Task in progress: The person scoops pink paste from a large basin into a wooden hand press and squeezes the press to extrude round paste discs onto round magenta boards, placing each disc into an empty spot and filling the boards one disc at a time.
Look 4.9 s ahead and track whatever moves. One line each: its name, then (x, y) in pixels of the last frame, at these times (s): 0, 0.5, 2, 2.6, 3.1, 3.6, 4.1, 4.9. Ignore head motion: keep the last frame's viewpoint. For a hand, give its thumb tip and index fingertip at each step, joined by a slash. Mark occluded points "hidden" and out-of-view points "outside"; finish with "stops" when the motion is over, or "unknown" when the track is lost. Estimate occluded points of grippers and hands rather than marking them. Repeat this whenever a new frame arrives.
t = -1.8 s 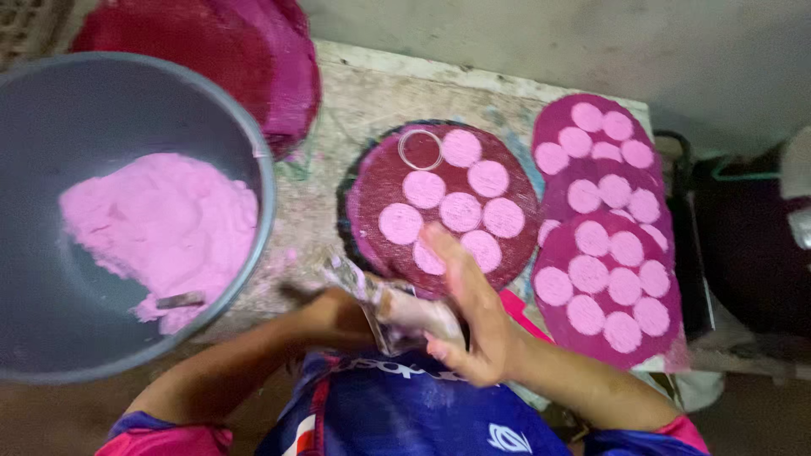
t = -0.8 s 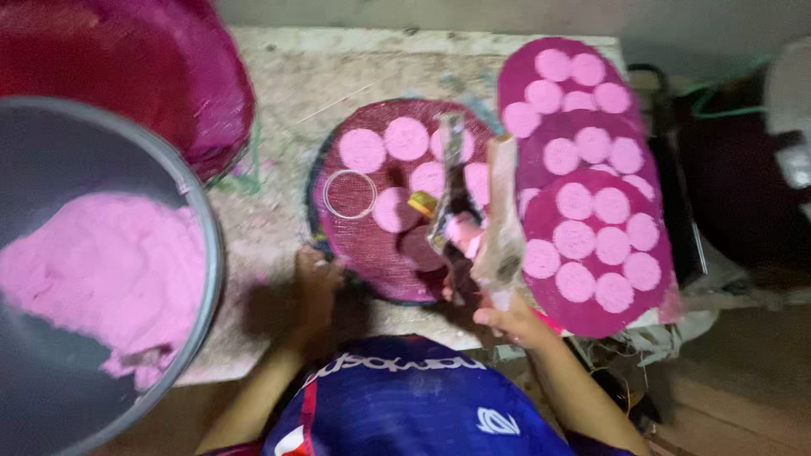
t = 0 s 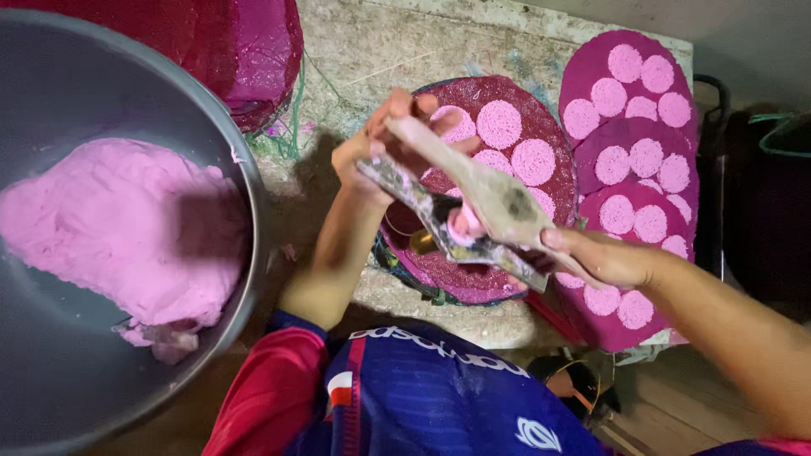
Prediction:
wooden hand press with brass nozzle: (479, 218) (426, 193) (424, 173) (554, 217) (596, 238) (499, 209) (270, 109) (270, 121)
thin white ring mold: (408, 213) (408, 213) (408, 213) (410, 209) (386, 234) (338, 283) stops
left hand: (378, 150)/(397, 121) (319, 108)/(333, 103) (330, 78)/(359, 88) (421, 240)/(393, 180) (412, 255)/(361, 209) (366, 288)/(331, 255) (371, 279)/(358, 257) (380, 173)/(375, 160)
right hand: (546, 233)/(507, 252) (473, 212)/(461, 253) (469, 200)/(462, 215) (570, 290)/(526, 243) (598, 317)/(549, 268) (512, 282)/(479, 242) (253, 155)/(303, 124) (570, 196)/(581, 187)

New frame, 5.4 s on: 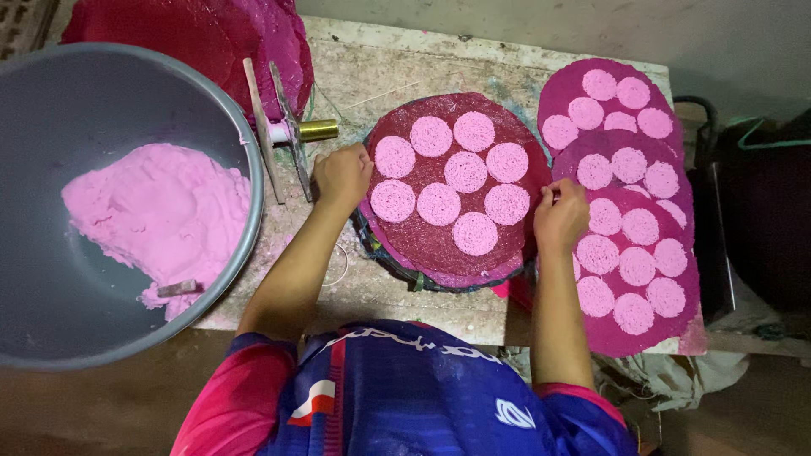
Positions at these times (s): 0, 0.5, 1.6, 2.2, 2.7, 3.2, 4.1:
round dark red mesh mat with nine pink discs: (456, 184) (462, 182) (641, 233) (638, 281) (631, 83) (562, 90) (538, 104)
left hand: (375, 155)/(369, 156) (386, 142)/(382, 136) (556, 143)/(566, 140) (571, 198)/(584, 189) (571, 35)/(590, 14) (497, 37)/(507, 22) (308, 270)/(292, 264)
right hand: (546, 180)/(553, 182) (557, 165)/(560, 165) (798, 258)/(800, 260) (769, 291)/(771, 292) (742, 71)/(743, 70) (637, 106)/(655, 98) (275, 161)/(301, 117)

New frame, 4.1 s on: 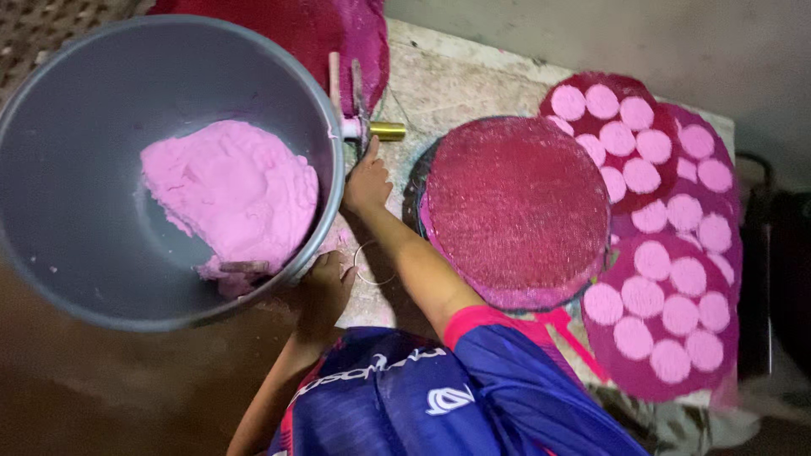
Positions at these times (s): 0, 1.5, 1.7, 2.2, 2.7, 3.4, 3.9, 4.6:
wooden hand press with brass nozzle: (354, 127) (486, 218) (480, 226) (491, 209) (500, 209) (530, 222) (633, 263) (648, 286)
thin white ring mold: (375, 262) (375, 262) (375, 262) (375, 262) (375, 262) (375, 262) (478, 242) (478, 240)
left hand: (359, 268)/(345, 259) (398, 141)/(426, 161) (395, 149)/(422, 170) (410, 121)/(434, 149) (422, 133)/(441, 155) (460, 239)/(463, 232) (464, 268)/(467, 264) (479, 269)/(477, 195)
right hand: (347, 157)/(379, 118) (532, 236)/(540, 266) (521, 241)/(533, 281) (524, 229)/(529, 236) (532, 227)/(544, 249) (575, 278)/(544, 270) (649, 329)/(601, 292) (659, 349)/(617, 311)

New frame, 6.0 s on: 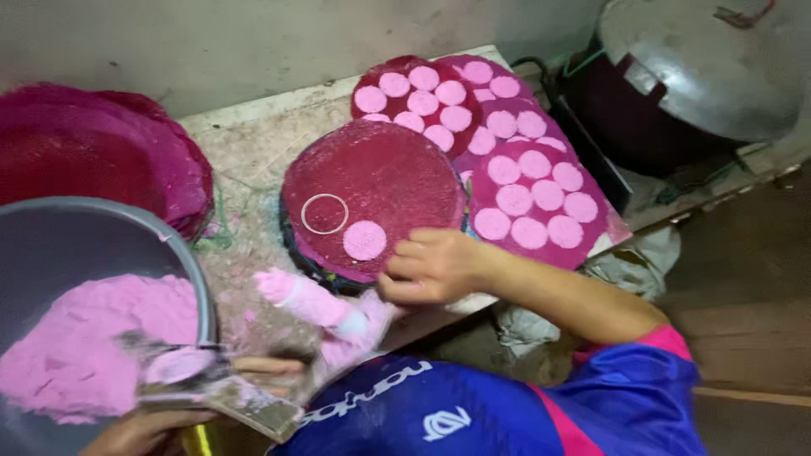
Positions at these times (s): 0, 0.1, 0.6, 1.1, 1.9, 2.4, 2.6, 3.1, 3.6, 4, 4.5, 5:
wooden hand press with brass nozzle: (260, 361) (291, 340) (243, 314) (33, 398) outside outside outside outside outside outside outside outside
paste-covered metal knife: (155, 406) (155, 406) (155, 406) hidden hidden hidden (141, 421) (20, 375) outside (53, 390) (25, 423) (4, 448)
left hand: (199, 404)/(217, 387) (253, 391)/(273, 379) (279, 335)/(271, 327) (85, 386)/outside outside outside outside (20, 424)/outside outside outside outside outside
right hand: (399, 289)/(390, 279) (378, 260)/(372, 253) (330, 313)/(318, 272) (91, 410)/outside (60, 409)/(63, 405) (187, 408)/(194, 404) (165, 399)/(160, 398) (60, 346)/(38, 343) (26, 410)/(46, 390) (125, 364)/(130, 374) (90, 412)/(78, 403) (86, 422)/(38, 418)

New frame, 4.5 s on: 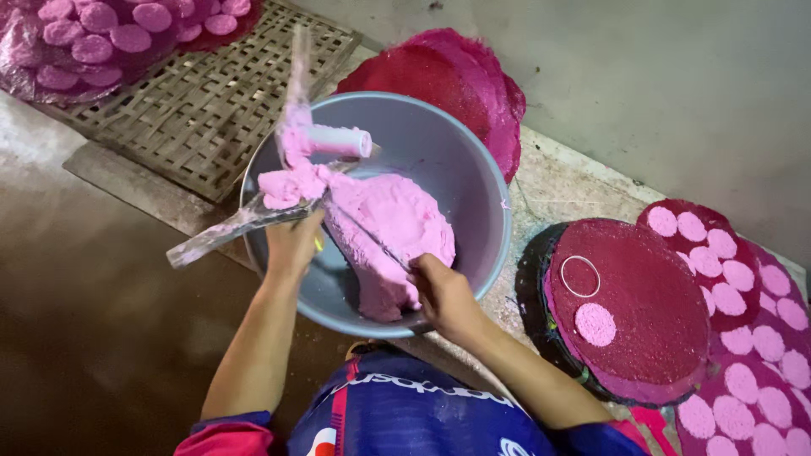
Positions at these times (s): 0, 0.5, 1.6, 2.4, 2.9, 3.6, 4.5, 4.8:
wooden hand press with brass nozzle: (291, 175) (318, 177) (328, 223) (337, 212) (298, 173) (310, 182) (339, 159) (223, 123)
paste-covered metal knife: (378, 243) (357, 245) (387, 244) (370, 230) (343, 224) (414, 157) (378, 171) (351, 247)
left hand: (324, 210)/(321, 201) (335, 202)/(320, 165) (340, 250)/(338, 213) (346, 225)/(349, 179) (318, 191)/(302, 147) (293, 226)/(301, 204) (349, 210)/(348, 194) (266, 177)/(265, 162)
right hand: (410, 273)/(410, 261) (401, 275)/(386, 248) (450, 267)/(441, 249) (394, 254)/(391, 233) (369, 252)/(363, 222) (455, 188)/(445, 158) (389, 202)/(386, 183) (379, 261)/(369, 238)

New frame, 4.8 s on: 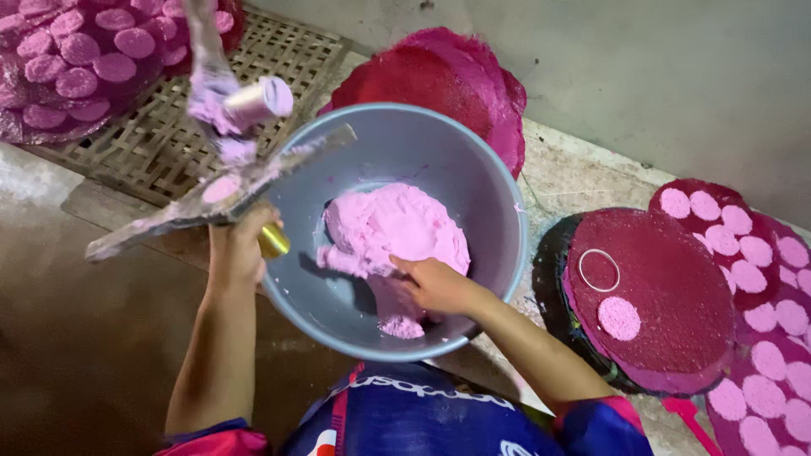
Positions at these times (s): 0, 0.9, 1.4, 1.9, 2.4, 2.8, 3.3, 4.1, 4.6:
wooden hand press with brass nozzle: (226, 158) (680, 411) (685, 358) (776, 379) (770, 375) (681, 338) (666, 299) (650, 281) (656, 283)
thin white ring mold: (599, 270) (599, 270) (619, 276) (592, 299) (604, 310) (617, 306) (637, 301) stops
round turntable stacked with magenta mats: (639, 300) (639, 300) (639, 300) (633, 291) (663, 280) stops
paste-covered metal knife: (365, 266) (390, 303) stops
left hand: (275, 208)/(272, 193) (654, 429)/(671, 407) (641, 284)/(632, 248) (571, 299)/(546, 268) (594, 338)/(603, 276) (644, 262)/(653, 251) (611, 225)/(618, 228) (607, 204)/(616, 213) (607, 209)/(619, 217)
right hand: (397, 280)/(384, 256) outside/(790, 421) (691, 450)/(661, 389) (741, 436)/(707, 393) (734, 432)/(714, 384) (730, 404)/(658, 387) (713, 335)/(685, 378) (685, 321)/(665, 335) (694, 319)/(683, 352)

